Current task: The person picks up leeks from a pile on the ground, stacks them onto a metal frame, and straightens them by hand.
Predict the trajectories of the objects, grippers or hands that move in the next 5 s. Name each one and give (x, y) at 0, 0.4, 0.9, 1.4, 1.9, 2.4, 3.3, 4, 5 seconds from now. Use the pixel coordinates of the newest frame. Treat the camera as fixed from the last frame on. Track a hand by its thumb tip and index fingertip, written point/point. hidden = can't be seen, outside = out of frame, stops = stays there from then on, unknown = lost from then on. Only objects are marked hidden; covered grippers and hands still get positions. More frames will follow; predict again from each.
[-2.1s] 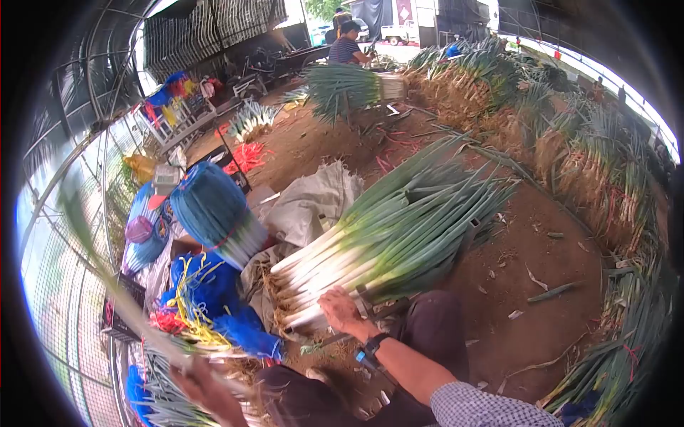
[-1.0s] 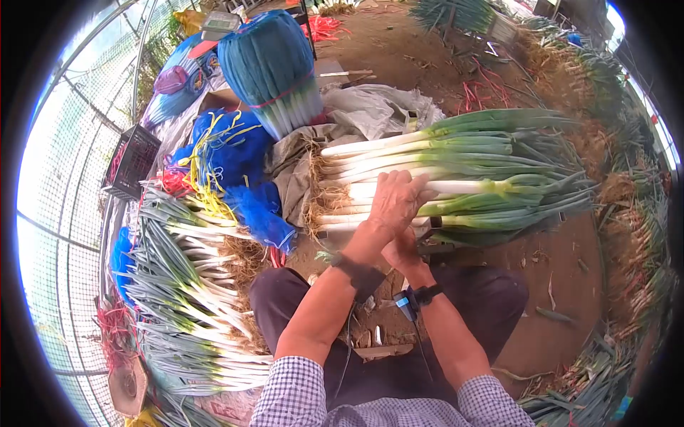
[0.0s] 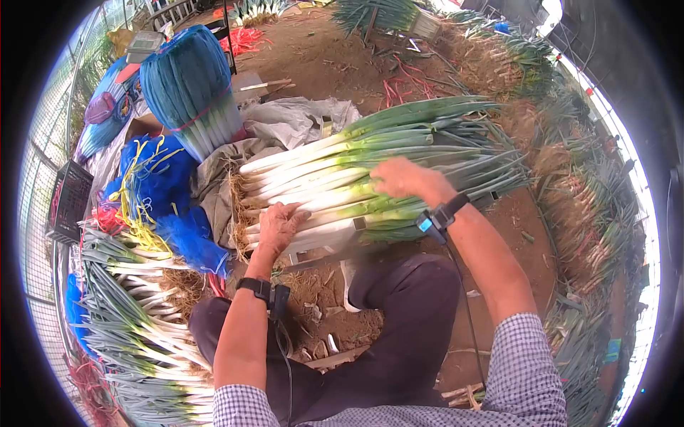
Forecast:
single leek with white stalk: (366, 194) (357, 196) (354, 208) hidden hidden hidden hidden hidden hidden
left hand: (308, 214)/(301, 207) (304, 215)/(298, 211) (305, 219)/(292, 221) (166, 265)/(164, 253) (231, 404)/(234, 403) (188, 363)/(191, 366) (195, 355)/(190, 355) (241, 414)/(245, 414) (241, 422)/(234, 416)
right hand: (378, 186)/(375, 175) (375, 184)/(374, 179) (375, 198)/(381, 199) (375, 194)/(374, 191) (379, 189)/(379, 186) (384, 190)/(384, 184) (386, 186)/(383, 180) (398, 177)/(388, 169) (384, 186)/(380, 183)

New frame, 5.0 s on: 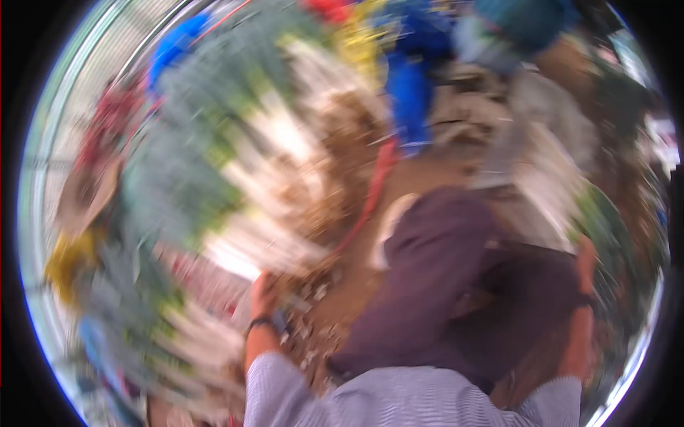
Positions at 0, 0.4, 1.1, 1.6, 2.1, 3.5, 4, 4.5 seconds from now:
small handful of leeks: (216, 246) hidden hidden (319, 317) (597, 400) (635, 224) (614, 221) (618, 219)
left hand: (274, 285)/(273, 273) (303, 249)/(296, 239) unknown

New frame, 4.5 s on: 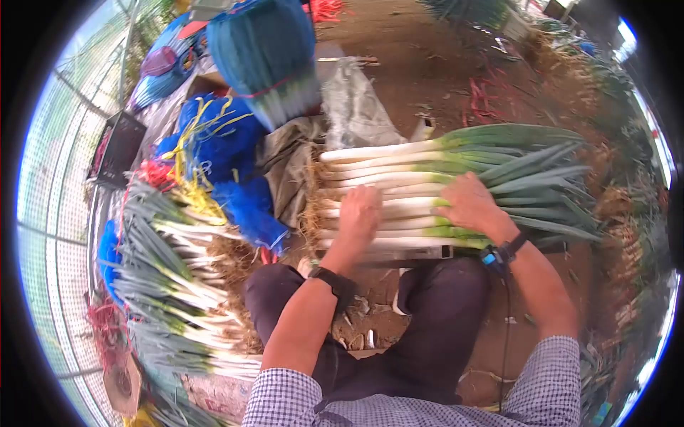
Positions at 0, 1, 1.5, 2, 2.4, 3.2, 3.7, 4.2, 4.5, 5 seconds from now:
slender curved leek: hidden (440, 173) (440, 177) (439, 185) (442, 189) (436, 179) (432, 172) stops
left hand: (373, 199)/(373, 200) (388, 208)/(381, 195) (385, 202)/(377, 195) (384, 195)/(376, 198) (391, 185)/(375, 201) (380, 191)/(371, 195) (377, 199)/(368, 201) (372, 203)/(363, 199) (372, 198)/(361, 177) (371, 197)/(365, 179)
right hand: (439, 211)/(449, 202) (472, 179)/(469, 175) (460, 189)/(457, 174) (463, 187)/(460, 178) (458, 187)/(464, 186) (452, 193)/(461, 193) (468, 206)/(470, 188) (463, 209)/(465, 195) (452, 193)/(453, 174) (450, 176)/(453, 175)

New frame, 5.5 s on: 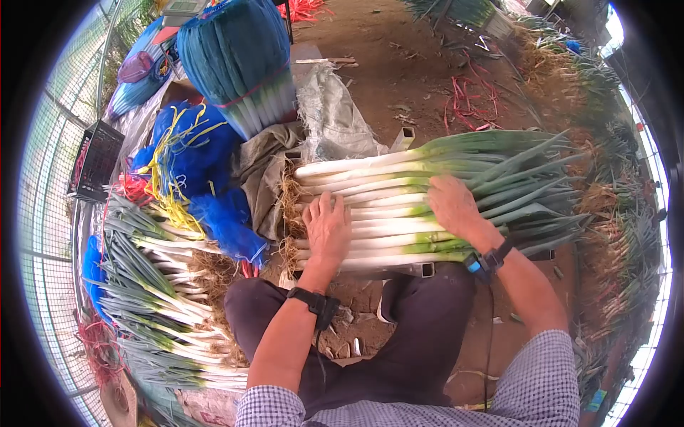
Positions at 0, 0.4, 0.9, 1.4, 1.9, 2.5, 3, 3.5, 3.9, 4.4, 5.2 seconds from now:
slender curved leek: (419, 184) (422, 180) (418, 178) (549, 68) hidden outside (187, 417) hidden hidden hidden hidden
pair of thick leeks: hidden hidden hidden hidden hidden hidden hidden hidden (210, 375) (210, 375) (174, 382)
left hand: (347, 211)/(339, 195) (347, 213)/(342, 205) (347, 214)/(343, 210) (346, 213)/(343, 207) (344, 218)/(341, 208) outside outside unknown
right hand: (430, 200)/(434, 194) (440, 175)/(442, 174) (421, 182)/(422, 172) (548, 79)/(543, 76) unknown

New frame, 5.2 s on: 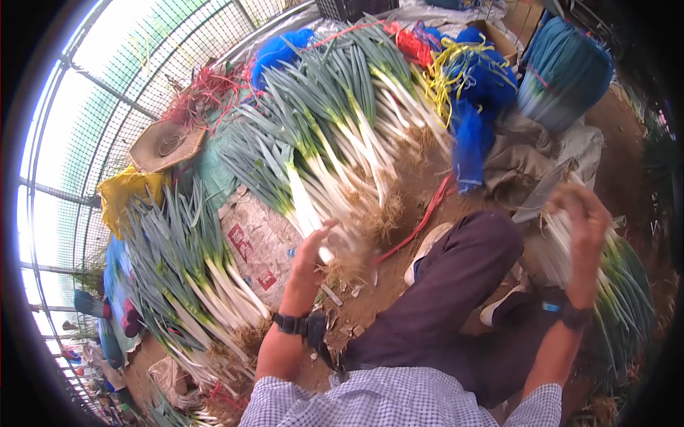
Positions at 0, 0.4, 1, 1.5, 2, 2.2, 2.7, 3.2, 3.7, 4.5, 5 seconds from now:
pair of thick leeks: (293, 176) (315, 213) (648, 186) (628, 276) (626, 252) (628, 256) (622, 250) (615, 253) (615, 253) (608, 253) (604, 251)
left hand: (328, 235)/(335, 227) (368, 315)/(374, 301) (571, 328)/(584, 293) (608, 228)/(606, 223) (616, 193)/(615, 189) (601, 235)/(601, 235) (582, 245)/(588, 239) (585, 243)/(592, 235) (585, 241)/(591, 232) (583, 241)/(588, 232) (591, 244)/(598, 239)
right hand: (561, 197)/(554, 190) (326, 238)/(323, 240) unknown

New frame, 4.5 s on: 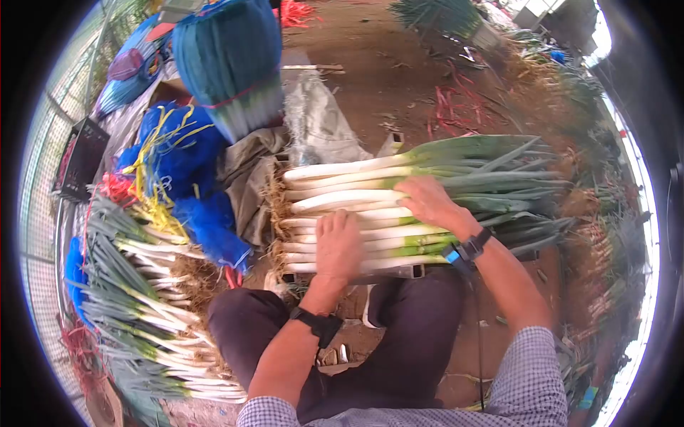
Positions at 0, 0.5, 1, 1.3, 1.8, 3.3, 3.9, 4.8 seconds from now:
left hand: (354, 232)/(352, 215) (360, 232)/(363, 219) (351, 208)/(343, 211) (348, 215)/(345, 217) (272, 199)/(270, 191) (224, 382)/(227, 384) (223, 424)/(228, 424) unknown
right hand: (402, 199)/(404, 191) (404, 208)/(396, 200) (395, 209)/(398, 208) (381, 222)/(373, 209) (377, 233)/(364, 203) (373, 228)/(363, 200) (371, 228)/(362, 199) (376, 213)/(360, 189)

